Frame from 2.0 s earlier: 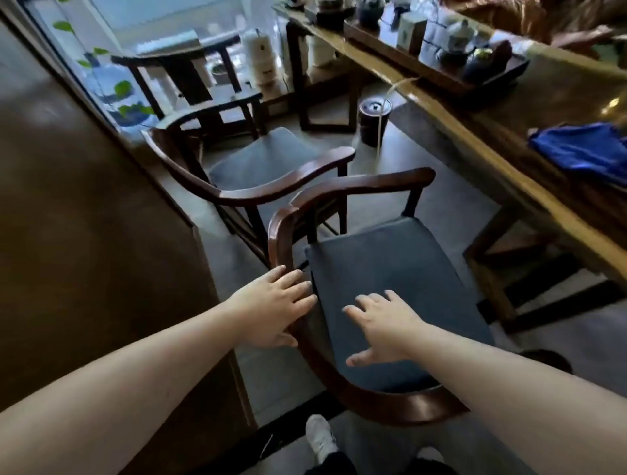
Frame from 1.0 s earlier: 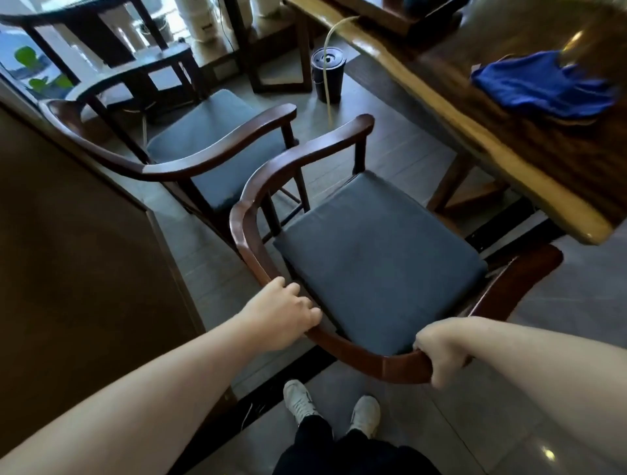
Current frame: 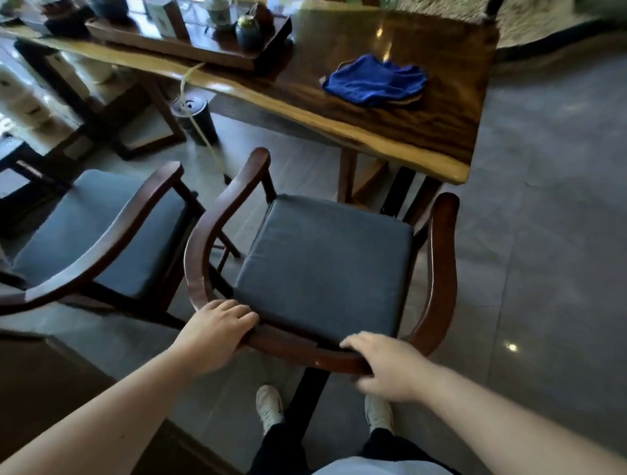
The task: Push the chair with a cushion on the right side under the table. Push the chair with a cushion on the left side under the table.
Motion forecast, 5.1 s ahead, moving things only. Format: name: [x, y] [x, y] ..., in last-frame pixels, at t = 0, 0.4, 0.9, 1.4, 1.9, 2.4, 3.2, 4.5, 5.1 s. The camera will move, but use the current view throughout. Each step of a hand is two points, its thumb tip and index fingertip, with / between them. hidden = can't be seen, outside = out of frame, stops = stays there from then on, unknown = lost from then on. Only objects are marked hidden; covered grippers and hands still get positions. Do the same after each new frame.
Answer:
wooden armchair with blue-gray cushion: [328, 266] [325, 266] [324, 243] [323, 246] [336, 237] [337, 244] [348, 247] stops
wooden armchair with blue-gray cushion: [103, 235] [103, 235] [103, 235] [103, 235] [103, 235] [103, 235] [103, 235] [108, 224] [129, 213]
left hand: [247, 348]/[253, 324] [246, 337]/[249, 319] [221, 272]/[227, 265] [220, 276]/[225, 265] [256, 256]/[261, 250] [248, 267]/[252, 258] [86, 258]/[88, 227] [43, 289]/[44, 284] [56, 277]/[58, 275]
right hand: [355, 380]/[339, 345] [334, 371]/[330, 356] [285, 321]/[293, 311] [284, 314]/[293, 305] [321, 291]/[331, 287] [314, 302]/[321, 292] [137, 262]/[136, 221] [98, 239]/[130, 225] [116, 236]/[146, 219]

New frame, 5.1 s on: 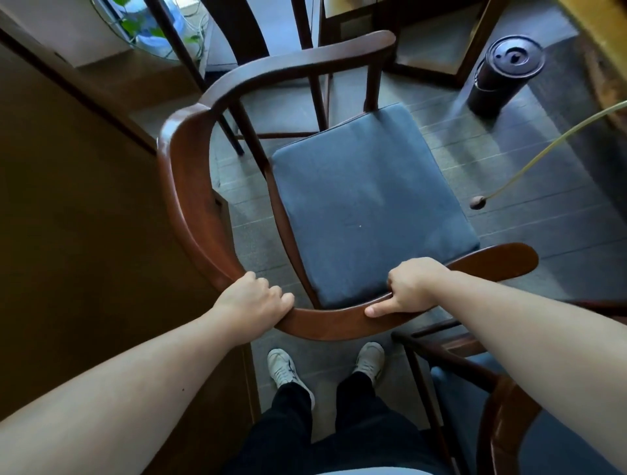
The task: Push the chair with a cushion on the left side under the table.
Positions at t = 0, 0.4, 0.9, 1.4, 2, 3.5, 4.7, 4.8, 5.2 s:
wooden armchair with blue-gray cushion: [367, 206] [391, 205] [393, 204] [382, 200] [380, 198] [417, 186] [446, 174] [446, 177] [463, 183]
left hand: [278, 304]/[280, 299] [300, 295]/[300, 288] [251, 262]/[266, 247] [206, 183]/[229, 163] [210, 167]/[232, 164] [271, 140]/[286, 135] [316, 97]/[327, 95] [317, 105]/[329, 102] [336, 144]/[351, 123]
right hand: [365, 314]/[403, 297] [391, 310]/[428, 300] [302, 302]/[319, 269] [200, 228]/[239, 199] [228, 244]/[248, 218] [297, 225]/[318, 221] [326, 177]/[343, 186] [331, 187]/[349, 192] [375, 222]/[394, 219]

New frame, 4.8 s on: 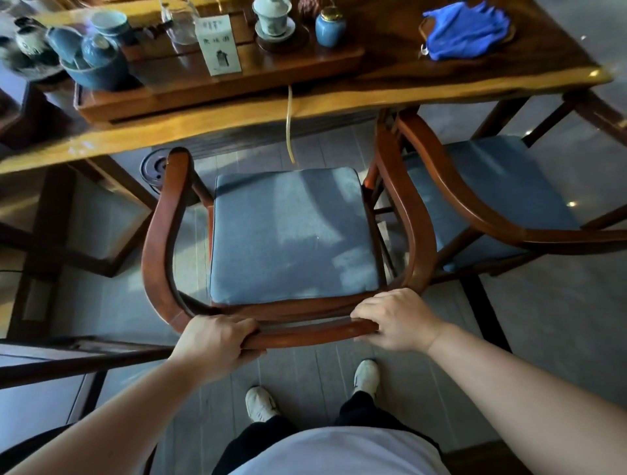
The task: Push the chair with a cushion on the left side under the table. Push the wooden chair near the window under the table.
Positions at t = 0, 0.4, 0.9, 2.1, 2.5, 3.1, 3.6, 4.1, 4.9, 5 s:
wooden armchair with blue-gray cushion: [292, 237] [302, 225] [308, 227] [151, 273] stops
wooden chair with bare seat: [41, 409] [41, 409] [41, 409] [41, 409] [41, 409] [41, 409] outside outside outside outside
left hand: [260, 349]/[248, 336] [296, 332]/[282, 313] [304, 331]/[286, 318] [158, 424]/[122, 381] outside outside outside outside outside outside
right hand: [354, 340]/[358, 321] [386, 300]/[384, 283] [388, 315]/[386, 294] [248, 379]/[211, 328] [102, 426]/[57, 388] outside outside outside outside outside

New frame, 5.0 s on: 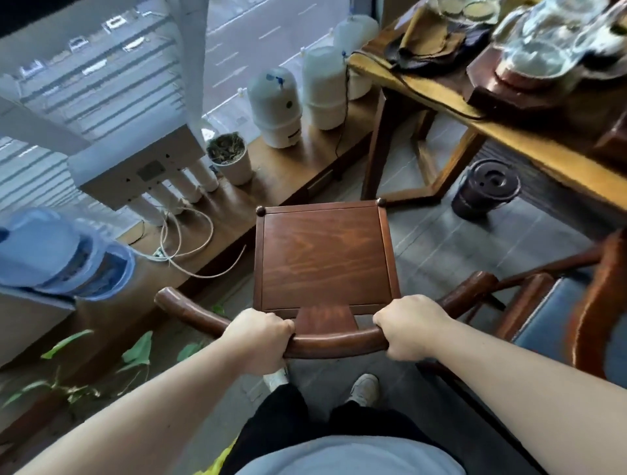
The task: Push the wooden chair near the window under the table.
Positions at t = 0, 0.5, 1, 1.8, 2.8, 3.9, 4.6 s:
wooden chair with bare seat: [324, 261] [335, 260] [337, 262] [374, 261] [408, 260] [426, 252] [435, 248]
left hand: [282, 348]/[283, 335] [252, 319]/[259, 309] [242, 308]/[254, 303] [266, 247]/[275, 250] [332, 240]/[335, 243] [362, 219]/[366, 222] [400, 255]/[410, 228]
right hand: [390, 343]/[384, 336] [361, 352]/[369, 326] [349, 356]/[371, 341] [327, 336]/[353, 342] [429, 339]/[441, 333] [449, 320]/[464, 318] [460, 320]/[488, 290]

